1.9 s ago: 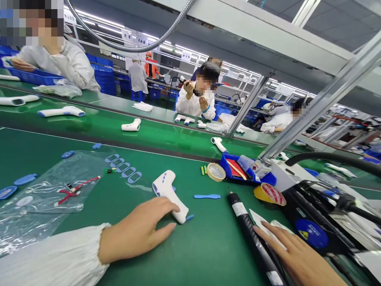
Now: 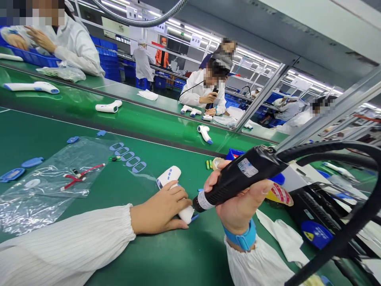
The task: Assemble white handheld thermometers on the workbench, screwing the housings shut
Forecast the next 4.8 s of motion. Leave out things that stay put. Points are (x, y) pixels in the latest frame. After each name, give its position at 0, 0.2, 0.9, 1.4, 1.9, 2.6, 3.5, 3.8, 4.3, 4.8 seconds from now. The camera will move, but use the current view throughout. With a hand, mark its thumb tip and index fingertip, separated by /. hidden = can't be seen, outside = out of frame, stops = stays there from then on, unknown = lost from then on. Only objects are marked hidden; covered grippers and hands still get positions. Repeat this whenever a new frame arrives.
white handheld thermometer: (174, 190) (175, 190) (175, 190) (175, 188) (170, 186) (168, 184) (173, 170) (198, 151) (185, 138) (191, 132)
black electric screwdriver: (239, 178) (248, 181) (274, 246) (266, 221) stops
blue plastic pry tool: (209, 191) (209, 191) (209, 191) (209, 190) (203, 215) hidden (211, 180) stops
left hand: (190, 228)/(192, 206) (190, 227)/(192, 207) (189, 226)/(196, 206) (191, 223)/(198, 205) (190, 218)/(193, 202) (193, 209)/(192, 196) (152, 137)/(163, 144) (171, 176)/(174, 175) (183, 239)/(189, 206) (183, 240)/(188, 206)
right hand: (275, 183)/(224, 167) (273, 180)/(223, 167) (267, 246)/(254, 241) (219, 196)/(215, 191) (208, 214)/(204, 219) (198, 200)/(197, 205) (189, 202)/(191, 171) (206, 151)/(210, 134) (192, 141)/(197, 125) (194, 139)/(199, 122)

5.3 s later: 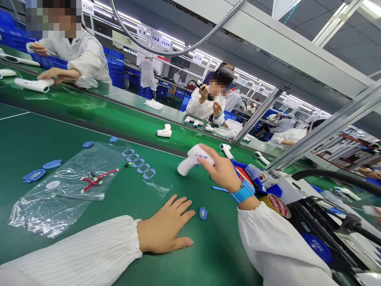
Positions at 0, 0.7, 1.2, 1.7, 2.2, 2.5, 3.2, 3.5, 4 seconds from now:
white handheld thermometer: (195, 159) (209, 140) (190, 159) (203, 156) (192, 225) (178, 213) (189, 207) (191, 204) (195, 205)
blue battery cover: (203, 213) (203, 213) (203, 213) (203, 213) (203, 213) (203, 213) (225, 203) (222, 205) (214, 205)
right hand: (204, 156)/(206, 141) (213, 152)/(221, 136) (200, 157)/(202, 142) (210, 164)/(213, 146) (211, 240)/(196, 229) (211, 223)/(206, 209) (224, 205)/(221, 202) (224, 208)/(221, 193) (207, 213)/(206, 194)

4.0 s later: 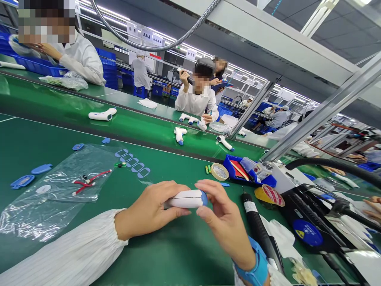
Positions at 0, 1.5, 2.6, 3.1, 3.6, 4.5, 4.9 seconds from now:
white handheld thermometer: (185, 199) (185, 211) (179, 206) (178, 205) (179, 205) (172, 214) (171, 213)
black electric screwdriver: (257, 229) (263, 236) (260, 183) (245, 181) (241, 180) (262, 207) (262, 207)
blue battery cover: (204, 199) (205, 221) (205, 221) (205, 221) (205, 221) (174, 164) (173, 167)
left hand: (188, 211)/(192, 199) (185, 221)/(191, 209) (200, 234)/(197, 213) (201, 235)/(197, 213) (201, 234)/(196, 214) (181, 167)/(184, 172) (181, 169)/(183, 176)
right hand: (196, 206)/(195, 189) (276, 233)/(250, 226) (284, 185)/(243, 172) (264, 181)/(230, 173) (262, 180)/(226, 173) (220, 173)/(215, 169) (202, 168)/(203, 165)

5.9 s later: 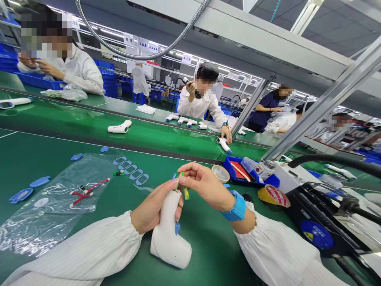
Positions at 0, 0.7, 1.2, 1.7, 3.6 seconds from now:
white handheld thermometer: (169, 230) (168, 235) (169, 223) (175, 219) (182, 140)
blue battery cover: (174, 176) (175, 177) (176, 183) (175, 200) hidden
pair of green and yellow batteries: (184, 185) (185, 190) (182, 192) (190, 209) hidden
left hand: (179, 179)/(182, 193) (178, 176)/(181, 196) (177, 177)/(181, 205) (183, 207)/(186, 203) (212, 264)/(210, 261)
right hand: (178, 180)/(180, 173) (178, 177)/(188, 167) (184, 183)/(183, 185) (185, 226)/(169, 206) (185, 142)/(183, 142)

